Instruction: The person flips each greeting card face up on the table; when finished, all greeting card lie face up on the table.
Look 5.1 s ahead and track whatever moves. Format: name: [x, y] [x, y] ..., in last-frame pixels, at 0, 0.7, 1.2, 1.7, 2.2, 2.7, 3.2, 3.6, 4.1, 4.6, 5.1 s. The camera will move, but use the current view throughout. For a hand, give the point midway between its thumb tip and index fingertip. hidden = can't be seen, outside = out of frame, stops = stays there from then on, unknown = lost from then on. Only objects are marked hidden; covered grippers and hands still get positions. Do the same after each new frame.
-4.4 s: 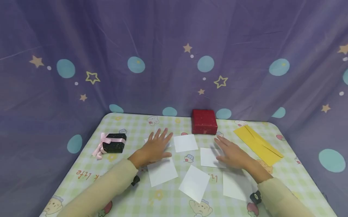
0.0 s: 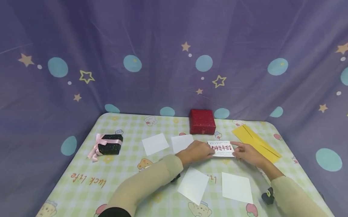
left hand: [207, 156] [208, 158] [208, 158] [208, 158] [212, 168] [214, 178] [217, 183] [221, 184] stops
right hand: [227, 148] [226, 150] [226, 150] [226, 150] [228, 158] [233, 172] [236, 181] [239, 187] stops

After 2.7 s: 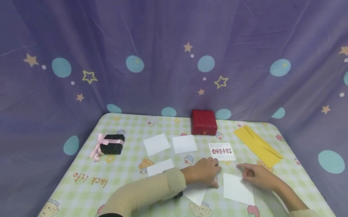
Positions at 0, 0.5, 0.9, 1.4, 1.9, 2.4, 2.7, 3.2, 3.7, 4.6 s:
white greeting card with four large red characters: [238, 189] [238, 189] [238, 189] [238, 190] [238, 190] [239, 191] [239, 191] [239, 181] [239, 165] [237, 163]
left hand: [216, 179] [218, 184] [222, 185] [220, 184] [220, 183] [222, 184] [223, 179] [226, 170] [226, 163] [221, 173]
right hand: [234, 173] [237, 182] [240, 188] [242, 188] [242, 188] [240, 187] [242, 185] [244, 174] [251, 163] [245, 160]

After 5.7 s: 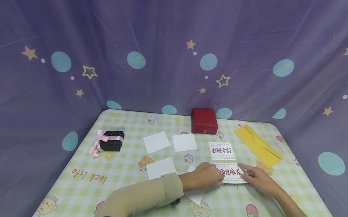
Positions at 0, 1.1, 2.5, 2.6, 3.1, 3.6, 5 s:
sunflower greeting card: [195, 193] [195, 193] [195, 193] [195, 193] [195, 184] [196, 185] [209, 167]
left hand: [217, 183] [217, 182] [190, 175] [188, 175] [186, 176] [185, 174] [204, 169]
right hand: [235, 170] [234, 171] [211, 172] [207, 174] [201, 180] [201, 180] [205, 165]

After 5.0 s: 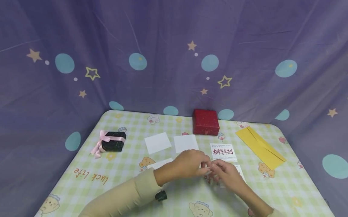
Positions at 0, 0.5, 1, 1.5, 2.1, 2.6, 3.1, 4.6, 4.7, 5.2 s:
sunflower greeting card: [207, 168] [209, 164] [210, 159] [208, 161] [206, 165] [203, 173] [201, 175] stops
left hand: [205, 170] [203, 163] [191, 157] [191, 159] [188, 164] [187, 172] [185, 174] [184, 172] [183, 167] [171, 147]
right hand: [206, 166] [214, 155] [218, 151] [216, 153] [212, 157] [207, 171] [205, 175] [206, 170] [208, 162] [205, 144]

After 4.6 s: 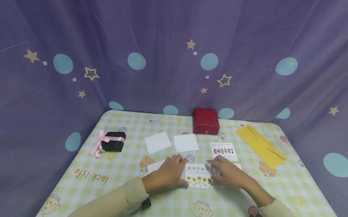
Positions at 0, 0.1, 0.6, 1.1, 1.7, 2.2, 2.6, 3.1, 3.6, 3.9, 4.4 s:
left hand: [184, 172] [183, 167] [171, 147] [171, 143] stops
right hand: [206, 169] [208, 162] [205, 143] [192, 141] stops

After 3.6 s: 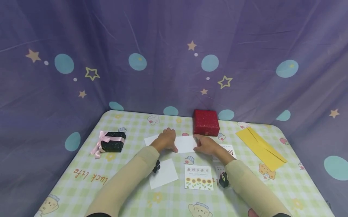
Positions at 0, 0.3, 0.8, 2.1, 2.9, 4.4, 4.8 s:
pink flower greeting card: [185, 144] [186, 144] [186, 144] [187, 145] [191, 138] [196, 150] [196, 153]
left hand: [171, 144] [173, 144] [172, 144] [175, 140] [182, 136] [181, 155] [181, 158]
right hand: [190, 142] [190, 142] [190, 142] [191, 142] [198, 136] [199, 148] [198, 151]

